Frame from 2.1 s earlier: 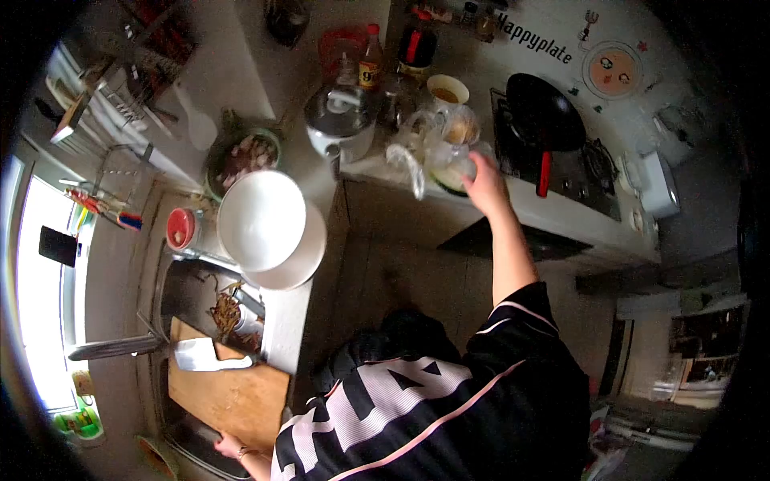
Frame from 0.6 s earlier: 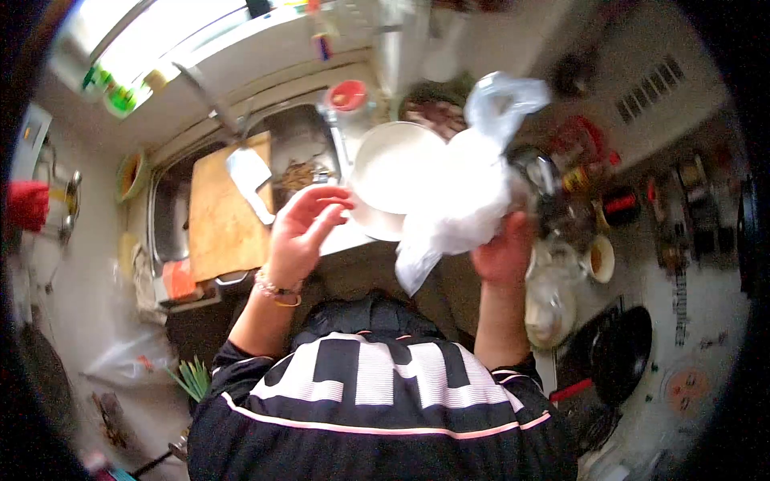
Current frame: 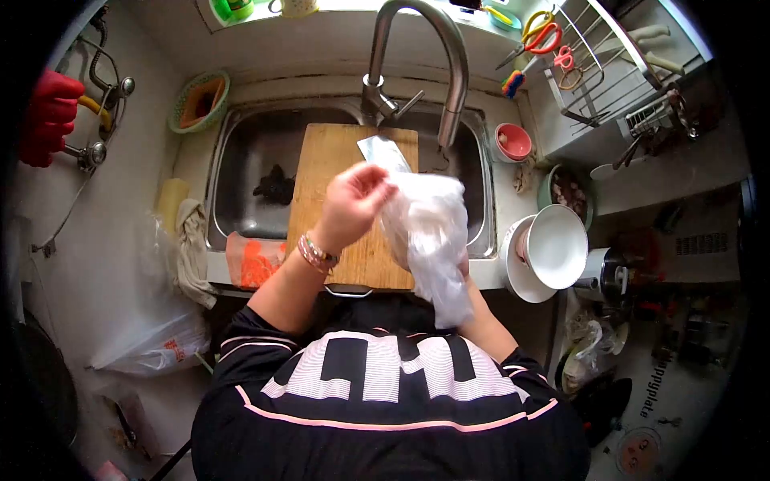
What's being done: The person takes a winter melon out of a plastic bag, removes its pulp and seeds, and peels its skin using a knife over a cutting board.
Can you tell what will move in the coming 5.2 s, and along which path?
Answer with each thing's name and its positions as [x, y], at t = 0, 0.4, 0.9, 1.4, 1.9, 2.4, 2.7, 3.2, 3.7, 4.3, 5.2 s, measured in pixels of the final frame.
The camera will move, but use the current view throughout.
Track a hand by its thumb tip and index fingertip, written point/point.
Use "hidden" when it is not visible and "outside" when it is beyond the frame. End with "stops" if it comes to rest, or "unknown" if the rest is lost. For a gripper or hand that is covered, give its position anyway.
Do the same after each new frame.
thin translucent plastic bag: [427, 228] [445, 197] [447, 194] [443, 192] [453, 175] [444, 178] [462, 182] [458, 184] [489, 169] [407, 312] [271, 315]
round yellow-brown potato: hidden hidden [458, 211] hidden hidden hidden hidden hidden hidden [427, 203] [427, 203]
left hand: [393, 186]/[392, 183] [472, 270]/[477, 251] [431, 244]/[428, 242] [349, 235]/[352, 235] [357, 229]/[359, 228] [472, 219]/[443, 189] [457, 219]/[450, 205] [459, 185]/[457, 186] [465, 166]/[470, 181] [403, 315]/[405, 298] [265, 303]/[263, 302]
right hand: [459, 218]/[421, 202] [475, 211]/[445, 196] [480, 202]/[470, 203] [457, 178]/[456, 182] [485, 155]/[476, 145] [475, 176]/[469, 162] [494, 178]/[489, 170] [467, 206]/[471, 176] [505, 188]/[506, 174] [411, 313]/[397, 300] [366, 325]/[365, 307]

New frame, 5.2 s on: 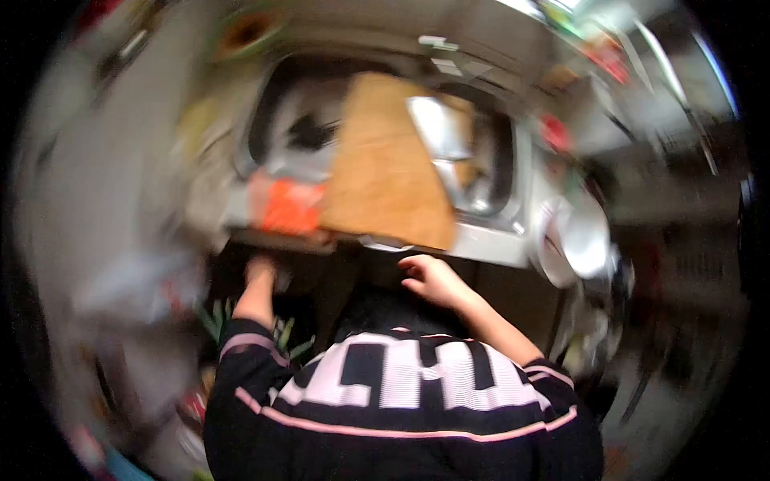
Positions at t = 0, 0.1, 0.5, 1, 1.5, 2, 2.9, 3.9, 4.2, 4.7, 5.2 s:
round winter melon slice: [578, 352] [578, 352] [578, 352] [578, 352] [578, 352] [578, 352] [578, 352] [578, 352] [582, 350] [573, 355] [541, 336]
pale brown egg: hidden hidden hidden [587, 359] [591, 354] [595, 350] hidden [596, 339] stops
pale brown egg: hidden hidden hidden [579, 367] [590, 363] [600, 359] hidden [597, 343] stops
small plastic-wrapped food packet: hidden hidden [575, 342] [575, 342] [578, 338] [581, 321] [599, 333] [600, 320] stops
left hand: [271, 264]/[268, 264] [278, 261]/[273, 257] [344, 277]/[336, 270] [538, 341]/[541, 327] [583, 351]/[590, 352] [582, 340]/[583, 339] [605, 340]/[604, 333] [594, 361]/[598, 353] [579, 348]/[567, 348] [580, 356]/[571, 357] [552, 337]/[544, 329]
right hand: [404, 283]/[402, 265] [426, 296]/[426, 277] [508, 322]/[511, 312] [571, 368]/[590, 364] [574, 358]/[584, 348] [598, 346]/[602, 351] [591, 340]/[595, 345] [596, 339]/[594, 343] [598, 341]/[591, 345] [587, 344]/[580, 350] [557, 323]/[549, 331]

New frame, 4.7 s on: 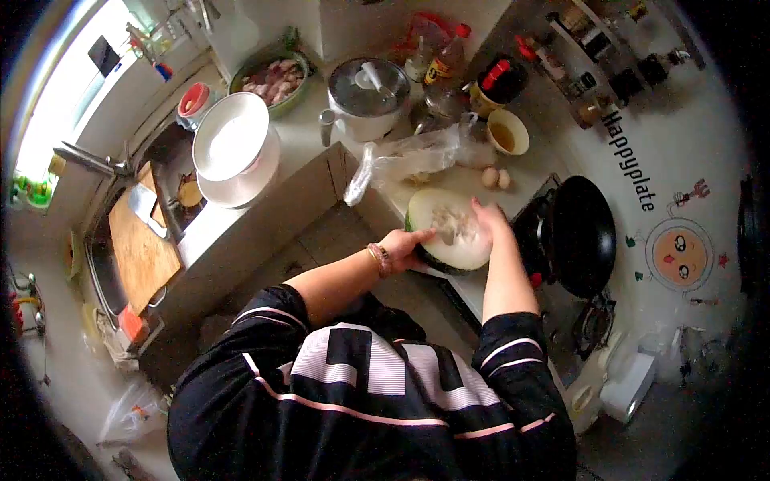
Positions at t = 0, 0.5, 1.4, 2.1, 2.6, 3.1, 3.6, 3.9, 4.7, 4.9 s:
round winter melon slice: [449, 230] [269, 277] [93, 279] [116, 268] [111, 267] [119, 266] [121, 271] [116, 269] [109, 284] [111, 281]
clear cling film: hidden hidden [116, 270] [139, 266] [135, 267] [143, 273] [152, 246] [147, 232] [132, 233] [125, 224]
left hand: [433, 232]/[434, 238] [236, 280]/[250, 272] [105, 294]/[105, 289] [120, 286]/[121, 280] [112, 283]/[118, 278] [118, 284]/[127, 272] [115, 292]/[123, 281] [110, 293]/[119, 279] [101, 303]/[110, 289] [99, 304]/[110, 285]
right hand: [467, 197]/[481, 207] [315, 235]/[327, 247] [135, 241]/[135, 231] [133, 280]/[132, 272] [118, 284]/[129, 276] [133, 295]/[134, 290] [150, 239]/[153, 235] [135, 221]/[142, 210] [120, 235]/[121, 231] [113, 232]/[115, 226]

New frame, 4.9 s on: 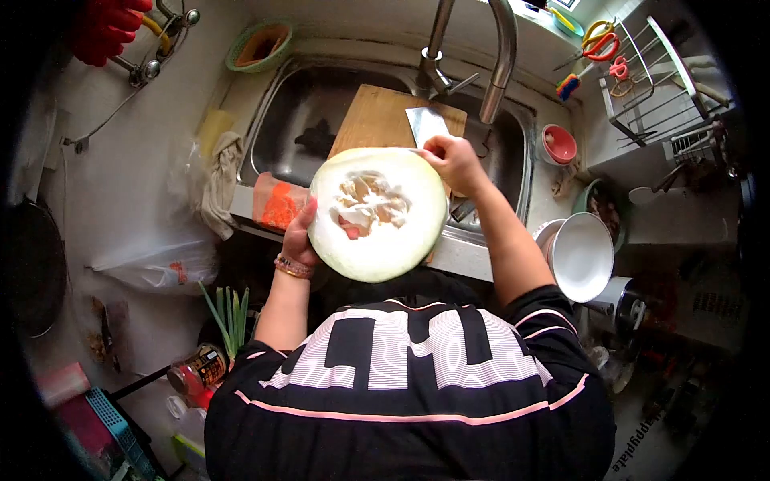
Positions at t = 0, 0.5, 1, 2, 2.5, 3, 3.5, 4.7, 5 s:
round winter melon slice: [377, 213] [462, 179] [475, 190] [464, 203] [469, 211] [346, 197] [270, 190] [297, 171] [283, 169]
clear cling film: [419, 152] [447, 171] [479, 195] [477, 207] [482, 183] [491, 154] [471, 177] stops
left hand: [309, 197]/[345, 191] [392, 160]/[434, 162] [410, 158]/[446, 170] [439, 186]/[454, 182] [440, 191]/[457, 190] [299, 214]/[313, 180] [235, 218]/[244, 193] [263, 187]/[276, 168] [249, 185]/[262, 166]
right hand: [419, 156]/[423, 153] [405, 241]/[403, 238] [530, 214]/[518, 195] [469, 246]/[476, 228] [502, 160]/[502, 162] [534, 157]/[538, 159] [472, 218]/[478, 212] [478, 207]/[484, 198] [429, 188]/[444, 170]

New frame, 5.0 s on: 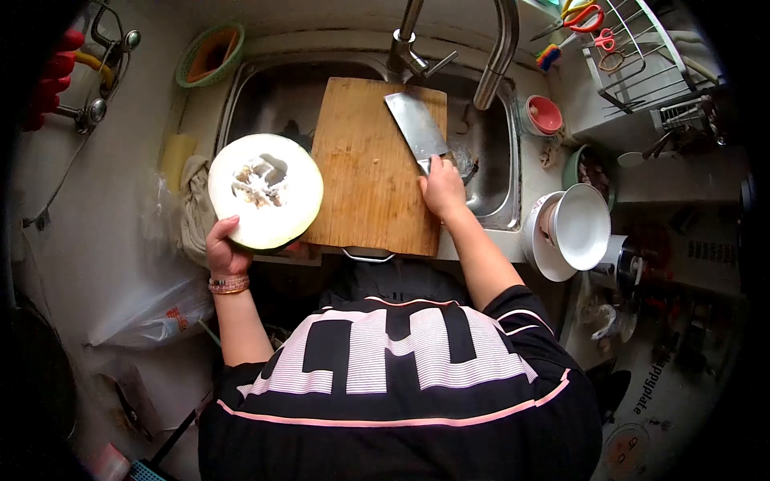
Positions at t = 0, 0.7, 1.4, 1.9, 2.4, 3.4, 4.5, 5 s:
round winter melon slice: [266, 191] [296, 166] [397, 183] [392, 174] [388, 170] [382, 150] [358, 177] [367, 176]
steel cleaver: [417, 130] [460, 161] [446, 158] [443, 157] [449, 161] [428, 178] [356, 117] [351, 118]
left hand: [233, 218]/[241, 192] [256, 195]/[265, 171] [349, 180]/[357, 178] [361, 171]/[345, 173] [365, 168]/[339, 165] [400, 207]/[390, 170] [365, 176]/[331, 148] [354, 184]/[327, 150]
right hand: [422, 179]/[434, 158] [460, 199]/[460, 202] [459, 202]/[464, 195] [458, 201]/[462, 193] [464, 202]/[464, 188] [470, 217]/[470, 214] [384, 161]/[383, 139] [381, 155]/[379, 140]

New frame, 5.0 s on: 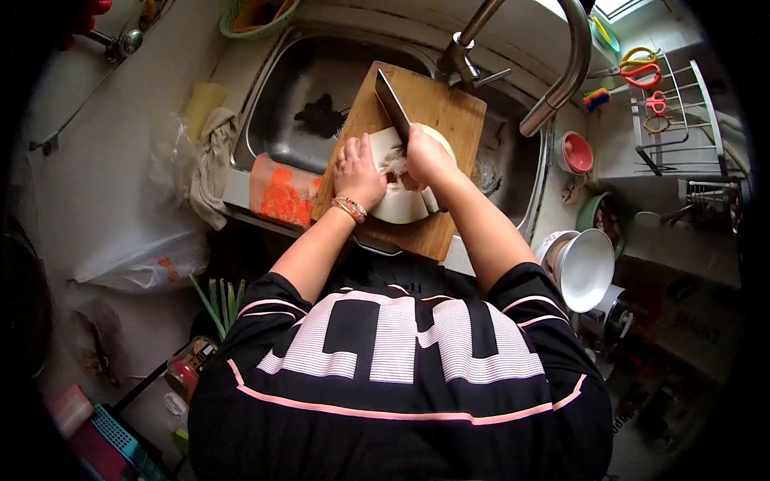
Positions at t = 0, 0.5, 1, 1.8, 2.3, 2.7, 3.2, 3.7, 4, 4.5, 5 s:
round winter melon slice: [399, 172] [390, 189] [386, 174] stops
curved winter melon wedge: hidden [449, 170] [459, 181] [437, 132] [451, 154] [469, 162] [480, 161] [479, 164] [489, 173] [482, 179] [462, 184]
steel cleaver: [393, 108] [459, 119] [505, 209] [497, 228] [429, 245] [433, 248] [439, 231] [448, 222] [464, 211] [527, 206] [488, 224]
left hand: [380, 174]/[362, 134] [391, 171]/[382, 139] [443, 165]/[478, 158] [407, 107]/[432, 126] [419, 137]/[444, 155] [439, 139]/[457, 158] [448, 143]/[465, 161] [450, 149]/[466, 165] [459, 152]/[479, 173] [457, 158]/[482, 174] [446, 158]/[475, 174]
right hand: [414, 153]/[416, 137] [474, 173]/[478, 160] [502, 256]/[504, 245] [506, 252]/[514, 234] [475, 250]/[475, 225] [478, 251]/[477, 227] [483, 242]/[483, 219] [486, 239]/[487, 215] [496, 241]/[498, 215] [516, 241]/[517, 234] [498, 248]/[503, 230]

